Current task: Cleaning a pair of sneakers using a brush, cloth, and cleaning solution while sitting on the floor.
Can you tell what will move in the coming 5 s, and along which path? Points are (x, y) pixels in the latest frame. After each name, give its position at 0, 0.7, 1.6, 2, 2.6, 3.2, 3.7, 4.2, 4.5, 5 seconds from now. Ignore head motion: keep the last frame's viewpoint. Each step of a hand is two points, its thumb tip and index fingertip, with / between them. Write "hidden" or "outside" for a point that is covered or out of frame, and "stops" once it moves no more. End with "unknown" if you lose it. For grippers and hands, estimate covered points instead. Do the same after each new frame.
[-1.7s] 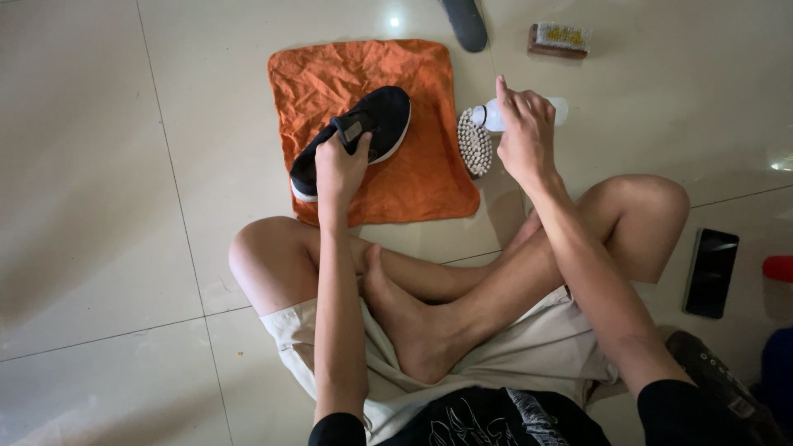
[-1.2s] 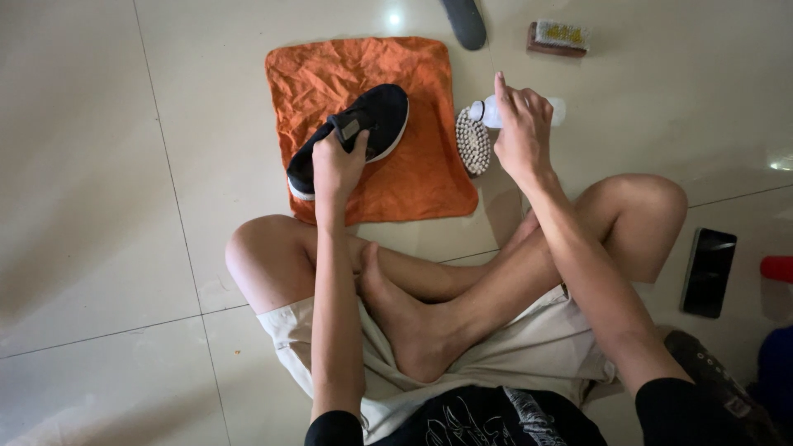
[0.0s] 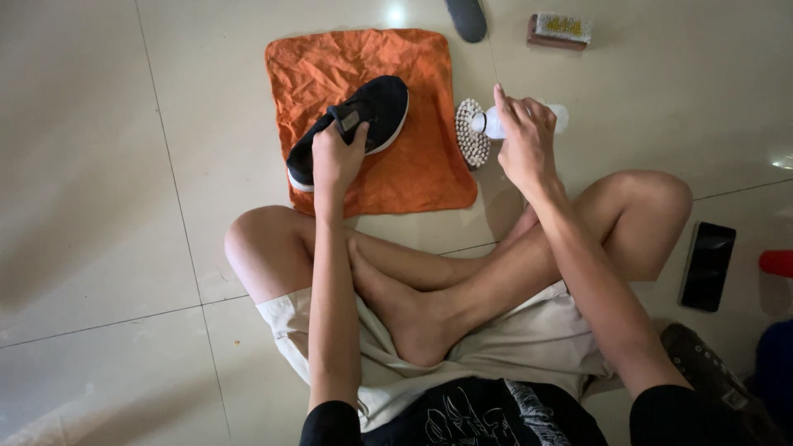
black sneaker with white sole: (349, 129) (349, 129) (350, 131) (348, 128) (351, 130) (350, 131) (353, 137) (355, 147) (347, 148) (341, 151)
white bottle of cleaning solution: (520, 120) (526, 133) (513, 130) (516, 106) (544, 102) stops
oval white-bristled scrub brush: (472, 133) (472, 133) (472, 133) (472, 133) (472, 133) (476, 122) (470, 133) (425, 141) (363, 152) (356, 139)
left hand: (362, 124)/(354, 126) (364, 124)/(353, 125) (364, 124)/(354, 129) (363, 124)/(355, 124) (367, 125)/(355, 127) (367, 127)/(355, 126) (387, 147)/(375, 152) (362, 128)/(369, 142) (316, 121)/(373, 134) (338, 119)/(357, 121)
right hand: (511, 138)/(497, 89) (520, 150)/(501, 104) (507, 147)/(485, 104) (507, 124)/(522, 73) (486, 182)/(511, 134) (462, 145)/(505, 101) (459, 165)/(523, 113) (427, 167)/(450, 112) (376, 165)/(346, 136) (343, 143)/(338, 112)

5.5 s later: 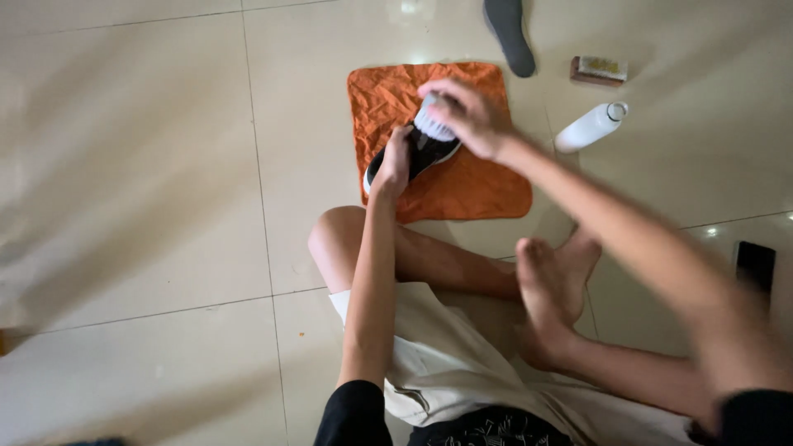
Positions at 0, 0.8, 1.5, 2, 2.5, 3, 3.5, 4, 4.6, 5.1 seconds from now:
black sneaker with white sole: (415, 151) (432, 162) (421, 166) (421, 169) (422, 174) (422, 164) (422, 156) (419, 158) (418, 142) (421, 139)
oval white-bristled scrub brush: (437, 118) (486, 119) (467, 105) (450, 117) (458, 107) (448, 135) (448, 139) (443, 139) (444, 137) (445, 145)
left hand: (424, 118)/(429, 131) (447, 149)/(448, 168) (437, 168)/(434, 179) (442, 152)/(442, 165) (402, 182)/(424, 159) (394, 149)/(422, 126) (395, 154)/(422, 130) (375, 158)/(424, 137) (349, 149)/(425, 131) (348, 150)/(425, 126)
right hand: (430, 112)/(421, 97) (526, 95)/(493, 88) (499, 82)/(469, 76) (487, 98)/(459, 92) (484, 93)/(463, 84) (434, 142)/(434, 118) (433, 151)/(439, 126) (424, 155)/(433, 130) (427, 154)/(434, 130) (426, 167)/(432, 142)

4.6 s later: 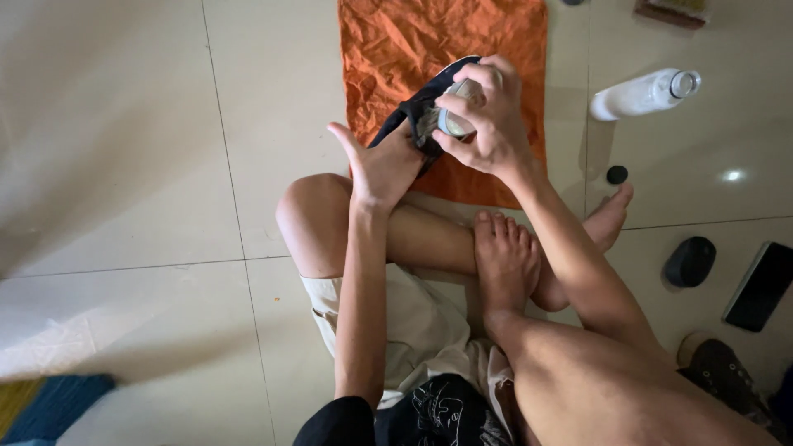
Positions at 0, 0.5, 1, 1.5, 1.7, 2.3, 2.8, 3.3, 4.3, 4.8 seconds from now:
black sneaker with white sole: (421, 118) (425, 115) (428, 113) (432, 125) (435, 135) stops
oval white-bristled scrub brush: (456, 111) (456, 124) (421, 159) (427, 157) (455, 140) (495, 101) (441, 162) (443, 153) (438, 161) (444, 159)
left hand: (331, 120)/(432, 103) (329, 123)/(432, 98) (335, 123)/(426, 111) (370, 117)/(433, 126) (398, 106)/(458, 117) (383, 129)/(438, 134) (393, 114)/(438, 136) (382, 118)/(441, 138) (380, 129)/(440, 140) (389, 127)/(456, 134)
right hand: (431, 134)/(443, 103) (428, 151)/(439, 119) (407, 177)/(415, 148) (409, 175)/(412, 141) (436, 153)/(439, 118) (469, 111)/(479, 85) (424, 185)/(425, 149) (447, 161)/(442, 127) (434, 167)/(433, 134) (435, 168)/(443, 137)

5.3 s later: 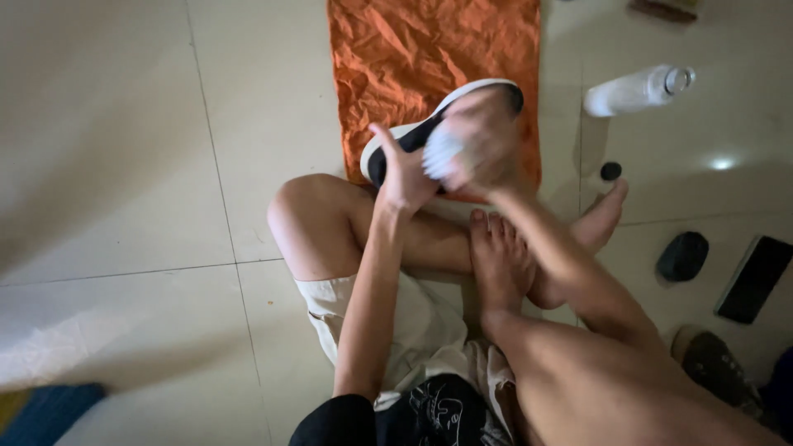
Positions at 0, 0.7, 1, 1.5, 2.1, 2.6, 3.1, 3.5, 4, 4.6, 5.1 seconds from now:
black sneaker with white sole: (440, 133) (448, 131) (445, 131) (440, 118) (439, 111) (443, 111) (448, 118) (447, 112) (443, 120) (444, 115) (440, 106)
oval white-bristled scrub brush: (450, 151) (433, 183) (490, 127) (462, 158) (475, 122) (487, 112) (498, 123) (454, 141) (460, 149) (463, 154) (431, 173)
left hand: (372, 128)/(439, 153) (379, 149)/(435, 146) (438, 169)/(417, 162) (353, 114)/(425, 132) (360, 113)/(426, 132) (358, 108)/(442, 122) (360, 106)/(454, 119) (365, 127)/(444, 130) (361, 132)/(433, 132) (367, 119)/(455, 116) (360, 91)/(439, 117)
right hand: (445, 170)/(443, 151) (415, 199)/(418, 184) (475, 144)/(475, 116) (454, 153)/(446, 145) (455, 136)/(497, 75) (460, 127)/(472, 95) (473, 133)/(484, 103) (437, 154)/(445, 122) (445, 148)/(453, 114) (445, 149)/(454, 116) (425, 173)/(433, 143)

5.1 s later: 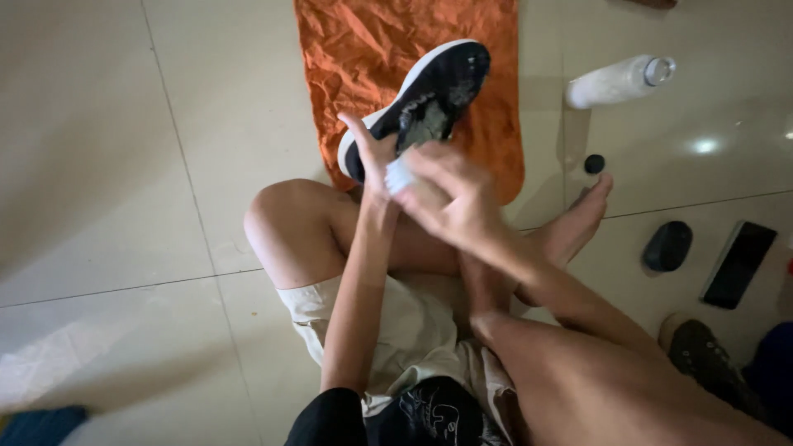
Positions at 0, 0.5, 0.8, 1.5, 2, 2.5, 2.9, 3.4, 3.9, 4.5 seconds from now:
oval white-bristled scrub brush: (413, 181) (417, 154) (442, 122) (484, 84) (477, 109) (433, 150) (459, 135) (465, 152) (476, 142) (455, 166)
left hand: (333, 99)/(417, 123) (347, 106)/(393, 110) (319, 131)/(410, 106) (339, 137)/(408, 130) (340, 120)/(446, 112) (354, 123)/(422, 139) (358, 125)/(428, 135) (364, 127)/(433, 134) (375, 124)/(443, 134) (376, 118)/(437, 143)
right hand: (407, 181)/(413, 150) (404, 174)/(412, 140) (427, 143)/(431, 113) (455, 100)/(462, 67) (456, 117)/(463, 87) (418, 161)/(417, 127) (443, 130)/(445, 98) (456, 144)/(453, 112) (466, 133)/(462, 102) (453, 140)/(451, 113)

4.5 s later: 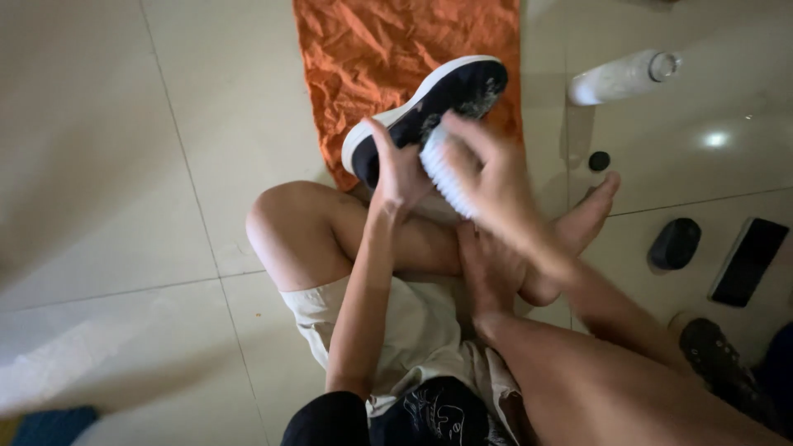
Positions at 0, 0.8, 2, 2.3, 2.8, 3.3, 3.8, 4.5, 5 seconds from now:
black sneaker with white sole: (425, 121) (428, 121) (409, 145) (412, 155) (411, 149) (414, 144) (419, 143) (417, 137) (423, 134)
oval white-bristled scrub brush: (451, 170) (467, 146) (454, 98) (453, 105) (460, 111) (479, 131) (486, 142) (488, 142) (454, 160)
left hand: (372, 121)/(434, 145) (374, 129)/(439, 130) (418, 122)/(433, 125) (400, 126)/(431, 130) (430, 159)/(436, 118) (422, 147)/(432, 114) (414, 148)/(429, 118) (392, 127)/(421, 113) (383, 123)/(423, 113)
right hand: (449, 144)/(447, 116) (456, 136)/(459, 105) (438, 102)/(448, 67) (440, 104)/(444, 69) (450, 107)/(456, 73) (465, 128)/(468, 93) (469, 160)/(464, 134) (473, 158)/(469, 132) (450, 171)/(443, 145)

